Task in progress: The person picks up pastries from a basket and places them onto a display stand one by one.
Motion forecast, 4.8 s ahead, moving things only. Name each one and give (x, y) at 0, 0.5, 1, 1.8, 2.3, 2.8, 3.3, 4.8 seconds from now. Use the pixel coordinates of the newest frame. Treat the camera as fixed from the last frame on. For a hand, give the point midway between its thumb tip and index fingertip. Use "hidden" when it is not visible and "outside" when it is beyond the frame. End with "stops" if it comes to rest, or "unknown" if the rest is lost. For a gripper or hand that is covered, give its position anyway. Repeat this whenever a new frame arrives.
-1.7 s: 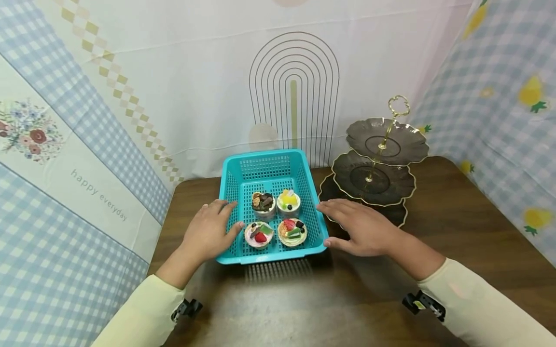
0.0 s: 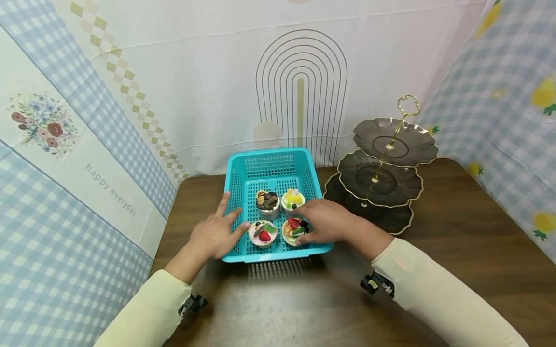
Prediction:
cream cupcake with strawberry, orange and green toppings: (295, 230) (294, 231) (293, 231) (291, 229) (291, 224) (292, 213) (303, 198) (367, 151)
right hand: (295, 228) (296, 232) (300, 231) (296, 231) (296, 225) (295, 212) (307, 200) (369, 157)

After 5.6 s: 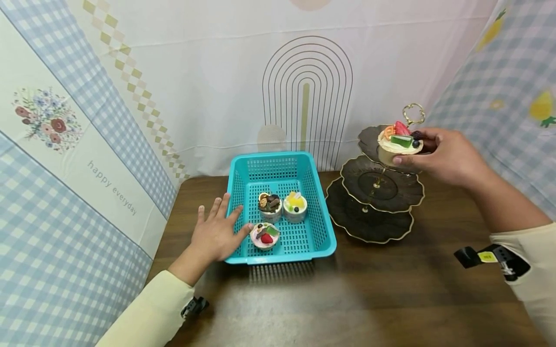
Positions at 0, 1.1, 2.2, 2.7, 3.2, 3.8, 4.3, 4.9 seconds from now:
right hand: (403, 149) (408, 145) (374, 158) (330, 189) (307, 202) (285, 226) (276, 232) (273, 234)

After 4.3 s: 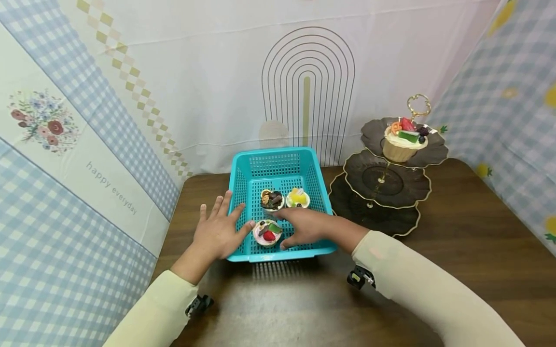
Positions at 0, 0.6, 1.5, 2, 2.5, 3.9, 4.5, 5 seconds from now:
pink frosted cupcake with strawberry: (268, 233) (268, 233) (266, 234) (266, 227) (278, 216) (318, 199) (342, 194) (359, 188)
right hand: (278, 230) (274, 232) (270, 234) (270, 228) (279, 217) (322, 197) (345, 191) (362, 187)

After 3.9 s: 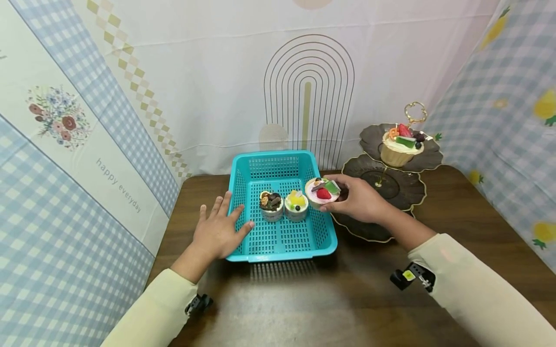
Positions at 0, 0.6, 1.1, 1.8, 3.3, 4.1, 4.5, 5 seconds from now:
pink frosted cupcake with strawberry: (322, 193) (345, 188) (361, 182) (383, 182) stops
right hand: (325, 192) (346, 186) (362, 182) (384, 185) (397, 185) (377, 193) (353, 200) (329, 204)

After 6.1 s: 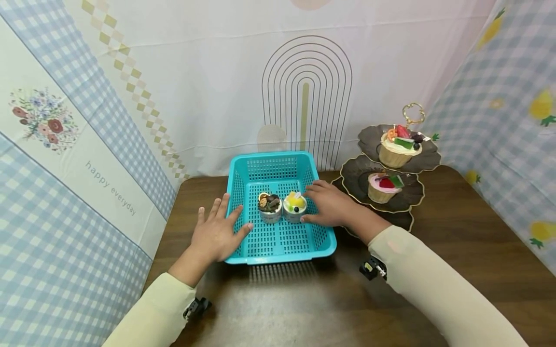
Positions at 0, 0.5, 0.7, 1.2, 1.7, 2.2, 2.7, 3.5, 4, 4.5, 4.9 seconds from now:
white cupcake with yellow fruit and blueberry: (295, 205) (295, 205) (295, 205) (293, 206) (293, 204) (292, 192) (297, 191) (323, 210) (340, 215) (354, 224) (356, 228)
right hand: (304, 207) (301, 206) (302, 206) (301, 214) (299, 204) (296, 193) (299, 191) (327, 208) (346, 213) (361, 222) (361, 226)

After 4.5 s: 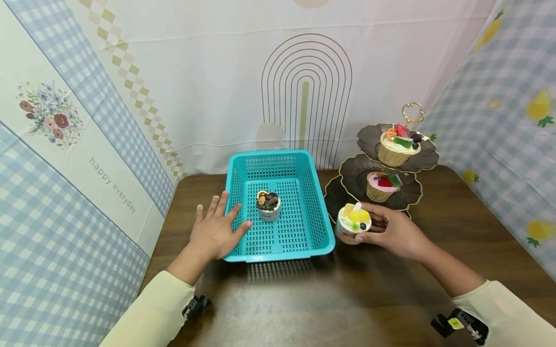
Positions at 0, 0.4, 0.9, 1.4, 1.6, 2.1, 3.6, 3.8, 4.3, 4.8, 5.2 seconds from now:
white cupcake with yellow fruit and blueberry: (354, 222) (355, 226) (351, 217) (352, 208) (351, 207) (352, 205) (356, 201) stops
right hand: (360, 221) (360, 225) (356, 215) (356, 211) (357, 209) (359, 209) (347, 219) (338, 213) (307, 202) (292, 200) (285, 203)

